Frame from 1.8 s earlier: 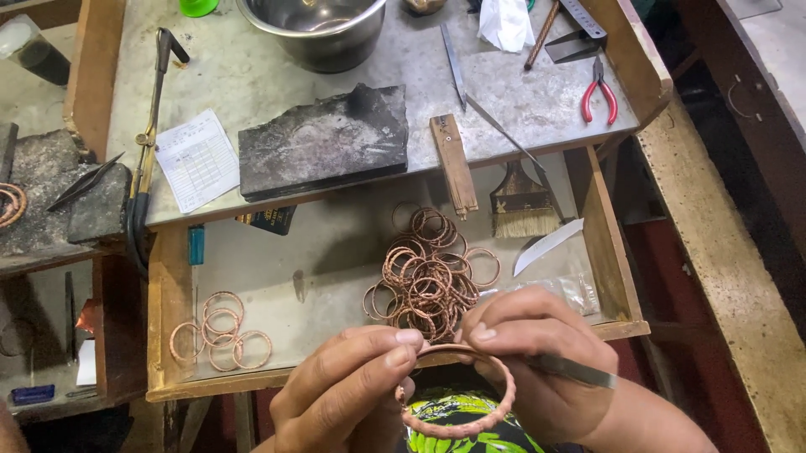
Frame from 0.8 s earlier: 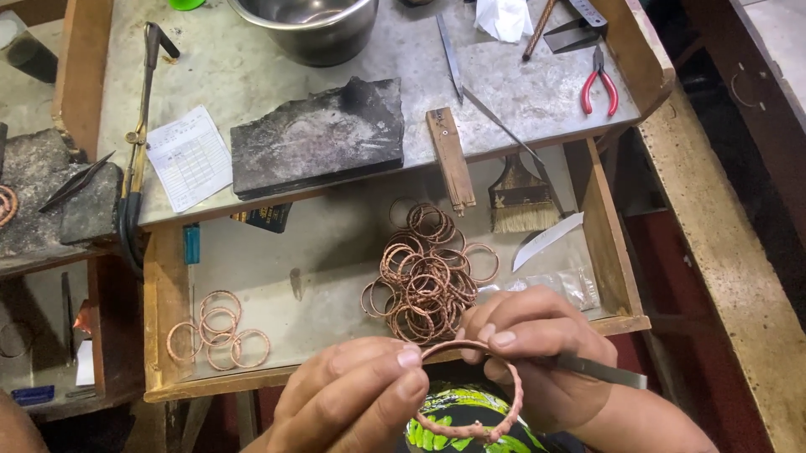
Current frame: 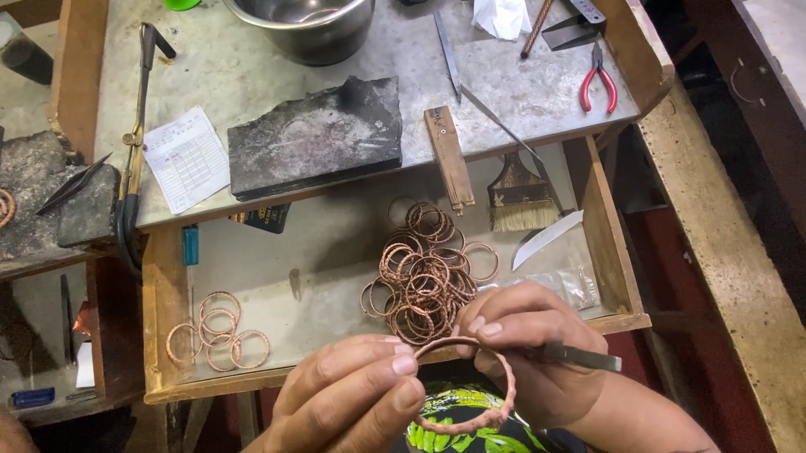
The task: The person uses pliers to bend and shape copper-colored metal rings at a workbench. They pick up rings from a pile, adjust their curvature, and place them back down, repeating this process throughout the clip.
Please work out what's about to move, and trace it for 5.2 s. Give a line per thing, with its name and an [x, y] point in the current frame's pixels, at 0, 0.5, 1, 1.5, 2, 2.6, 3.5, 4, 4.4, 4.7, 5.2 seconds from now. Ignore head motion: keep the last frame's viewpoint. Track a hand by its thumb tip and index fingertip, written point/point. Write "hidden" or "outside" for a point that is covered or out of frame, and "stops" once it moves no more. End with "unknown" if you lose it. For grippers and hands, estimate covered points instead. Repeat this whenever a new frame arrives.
red-handled pliers with dark jaws: [569, 356] [555, 351] [553, 348] [529, 328] [524, 314] [520, 292] [511, 284] [519, 274] [506, 280] [509, 280] [516, 278]
twisted copper bangle: [460, 384] [463, 384] [471, 387] [470, 374] [448, 361] [437, 339] [412, 327] stops
small bunch of copper bangles: [218, 335] [218, 335] [218, 335] [218, 335] [218, 335] [218, 335] [218, 335] [218, 335] [218, 335] [218, 335] [235, 330]
left hand: [411, 398]/[410, 384] [413, 392]/[416, 372] [421, 391]/[421, 374] [423, 393]/[426, 376] [419, 391]/[426, 381] [424, 378]/[435, 378] [357, 329]/[357, 314] [376, 324]/[370, 308] [252, 337]/[247, 316] [198, 337]/[204, 291] [233, 319]/[225, 311]
right hand: [475, 356]/[485, 337] [475, 358]/[479, 340] [471, 359]/[482, 343] [471, 358]/[470, 334] [478, 339]/[467, 310] [482, 323]/[474, 301] [493, 290]/[488, 281] [504, 280]/[507, 264] [502, 289]/[494, 282] stops

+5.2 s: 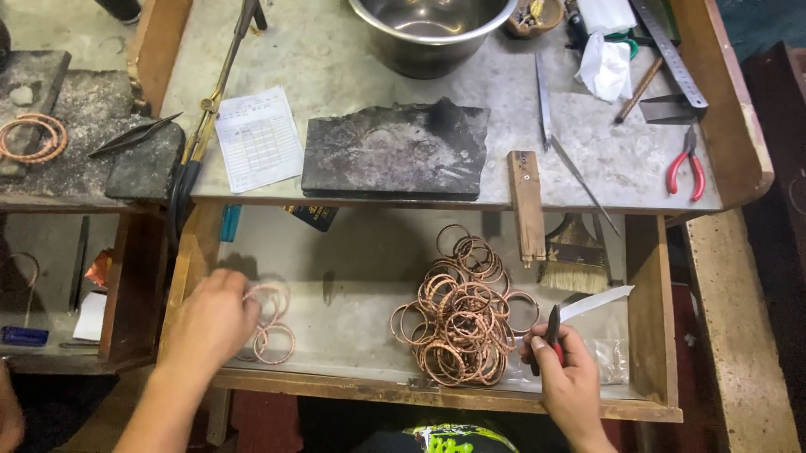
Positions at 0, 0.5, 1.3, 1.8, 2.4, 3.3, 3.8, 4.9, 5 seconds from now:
red-handled pliers with dark jaws: [553, 335] [555, 332] [555, 331] [509, 350] [495, 317] [546, 352] [556, 365] [579, 352] [579, 350]
small bunch of copper bangles: [264, 322] [254, 340] [266, 339] [402, 329] [415, 337] [438, 431] [460, 452] hidden hidden
twisted copper bangle: hidden hidden hidden hidden [474, 346] [478, 370] [499, 409] [508, 405] [513, 410]
left hand: [256, 305]/[248, 294] [202, 323]/[221, 302] [229, 329]/[254, 295] [375, 328]/[381, 302] [409, 320]/[410, 307] [461, 390]/[458, 362] [471, 420]/[478, 390] [527, 437]/[508, 438] [531, 450]/[500, 450]
right hand: [538, 342]/[534, 335] [540, 339]/[533, 333] [539, 337]/[532, 333] [484, 364]/[474, 327] [467, 330]/[458, 330] [508, 361]/[496, 346] [509, 379]/[503, 361] [537, 374]/[511, 368] [539, 384]/[519, 373]

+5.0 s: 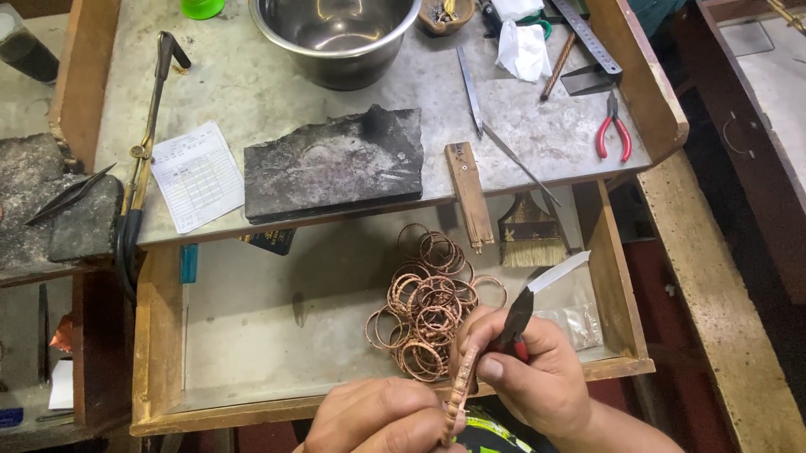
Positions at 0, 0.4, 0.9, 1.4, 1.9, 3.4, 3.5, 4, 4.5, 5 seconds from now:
red-handled pliers with dark jaws: [516, 323] [517, 322] [499, 344] [506, 352] [552, 387] [543, 351] [537, 351] [531, 347] [520, 352] [513, 335]
small bunch of copper bangles: hidden hidden hidden hidden [360, 435] hidden hidden [388, 436] [386, 436] [403, 441]
twisted copper bangle: [460, 393] [472, 393] [462, 392] [457, 398] [455, 415] [467, 411] [466, 412] [472, 413] [469, 414] [461, 384]
left hand: [471, 428]/[448, 433] [468, 409]/[443, 387] [440, 412]/[433, 396] [436, 424]/[427, 400] [437, 430]/[437, 415] [437, 433]/[438, 402] [449, 432]/[446, 407] [458, 434]/[461, 416] [455, 433]/[458, 419] [452, 420]/[449, 385]
right hand: [483, 363]/[468, 356] [487, 364]/[474, 353] [457, 384]/[450, 374] [464, 380]/[453, 368] [485, 393]/[483, 377] [496, 374]/[484, 365] [490, 372]/[479, 367] [490, 373]/[477, 367] [480, 381]/[463, 367] [478, 364]/[464, 350]

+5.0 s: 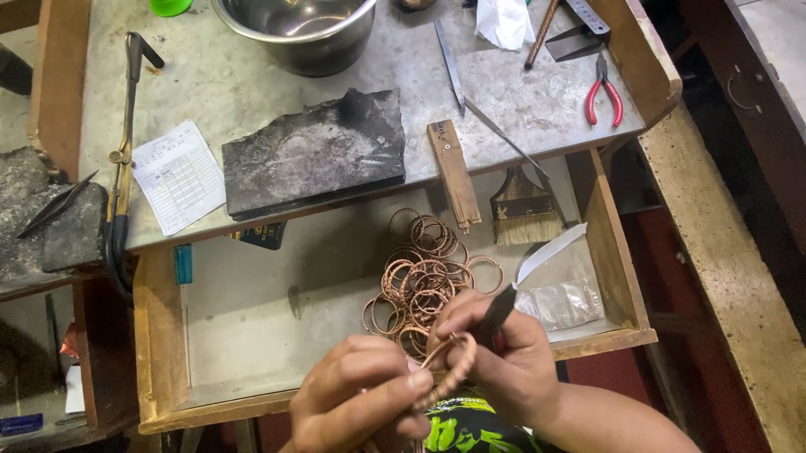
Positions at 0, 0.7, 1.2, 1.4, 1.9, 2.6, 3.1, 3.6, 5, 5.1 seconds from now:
red-handled pliers with dark jaws: [495, 318] [467, 280] [444, 335] [467, 326] [500, 351] [501, 355] [535, 357] [539, 370] [508, 352] [509, 366]
small bunch of copper bangles: [378, 434] [338, 387] [378, 372] [368, 395] [371, 421] [373, 427] [359, 436] hidden [381, 436] [370, 438]
twisted copper bangle: [445, 371] [429, 277] hidden hidden hidden hidden hidden hidden hidden hidden
twisted copper bangle: hidden hidden [399, 340] [407, 333] [423, 359] [423, 366] [439, 384] [444, 407] [432, 374] [428, 372]
left hand: [429, 410]/[425, 375] [346, 335]/[359, 324] [397, 327]/[402, 305] [381, 347]/[383, 308] [388, 376]/[399, 353] [391, 377]/[400, 351] [413, 412]/[400, 374] [418, 429]/[408, 395] [423, 396]/[413, 367] [409, 396]/[398, 368]
right hand: [460, 350]/[446, 337] [449, 292]/[443, 286] [419, 364]/[420, 361] [433, 348]/[430, 341] [452, 370]/[450, 353] [456, 373]/[452, 359] [472, 378]/[472, 364] [483, 391]/[470, 375] [467, 373]/[457, 356] [462, 375]/[459, 354]

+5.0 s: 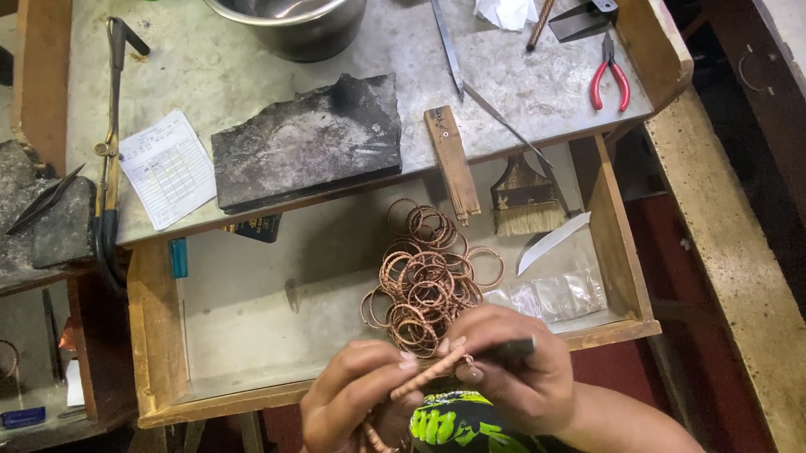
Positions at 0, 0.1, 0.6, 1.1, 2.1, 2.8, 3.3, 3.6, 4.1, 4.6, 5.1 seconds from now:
red-handled pliers with dark jaws: [510, 350] [511, 364] [507, 365] [518, 365] [527, 380] [529, 393] [463, 267] [461, 310] [455, 334] [475, 318] [499, 310]
small bunch of copper bangles: [378, 437] [366, 439] [372, 431] [364, 435] [376, 434] [383, 425] [356, 372] [366, 363] [384, 360] [366, 384] [374, 406]
twisted copper bangle: [431, 372] [427, 370] [428, 378] [428, 382] [428, 392] [422, 378] [427, 287] hidden hidden hidden hidden
twisted copper bangle: hidden hidden hidden hidden hidden hidden hidden hidden [400, 337] [413, 317] [436, 326]
left hand: [421, 396]/[411, 365] [407, 395]/[396, 366] [395, 378]/[396, 361] [399, 384]/[393, 364] [417, 369]/[403, 358] [417, 363]/[414, 342] [369, 324]/[373, 306] [379, 310]/[382, 292] [399, 311]/[403, 287] [369, 340]/[386, 294] [400, 358]/[409, 337]
right hand: [467, 371]/[457, 353] [462, 372]/[459, 351] [463, 376]/[453, 350] [459, 374]/[458, 345] [466, 387]/[458, 355] [462, 394]/[459, 364] [444, 282]/[440, 266] [435, 325]/[428, 313] [433, 342]/[423, 334] [452, 327]/[444, 326] [470, 325]/[457, 315]

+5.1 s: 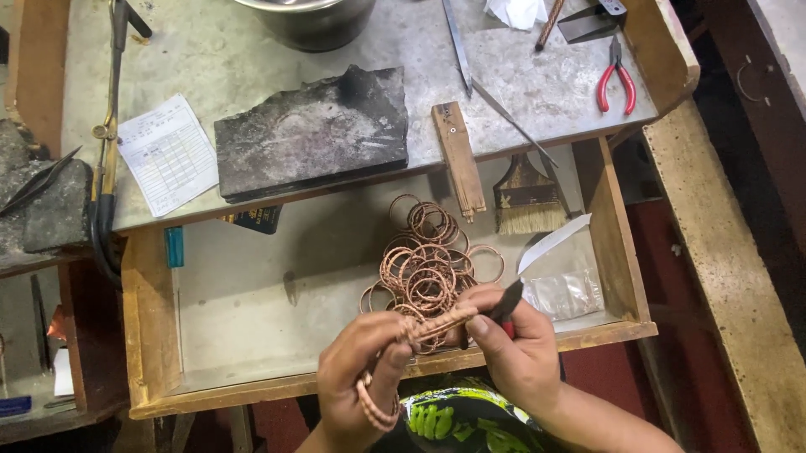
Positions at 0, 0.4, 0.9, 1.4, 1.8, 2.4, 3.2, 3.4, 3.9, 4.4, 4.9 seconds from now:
red-handled pliers with dark jaws: [504, 308] [545, 346] [517, 318] [501, 328] [491, 338] [487, 320] [486, 330] [492, 345] [486, 326] [462, 325] [486, 353]
small bunch of copper bangles: [378, 403] [375, 439] hidden hidden hidden hidden [376, 431] [365, 420] [388, 388] [383, 407] [392, 374]
twisted copper bangle: [441, 323] [454, 374] [467, 375] [443, 387] [433, 384] [439, 372] [428, 361] [433, 366] [422, 362] [404, 366] [418, 336]
left hand: [405, 354]/[414, 333] [415, 395]/[418, 364] [451, 417]/[432, 388] [440, 444]/[430, 411] [417, 443]/[421, 413] [452, 426]/[441, 395] [428, 425]/[433, 380] [418, 364]/[405, 320] [422, 349]/[427, 342] [424, 359]/[427, 349] [402, 330]/[399, 331]
right hand: [474, 323]/[461, 313] [504, 358]/[487, 342] [480, 352]/[468, 338] [466, 358]/[452, 347] [459, 367]/[443, 355] [458, 355]/[441, 359] [464, 359]/[446, 365] [466, 373]/[459, 377] [473, 352]/[449, 361] [441, 339]/[421, 327] [442, 377]/[443, 352]

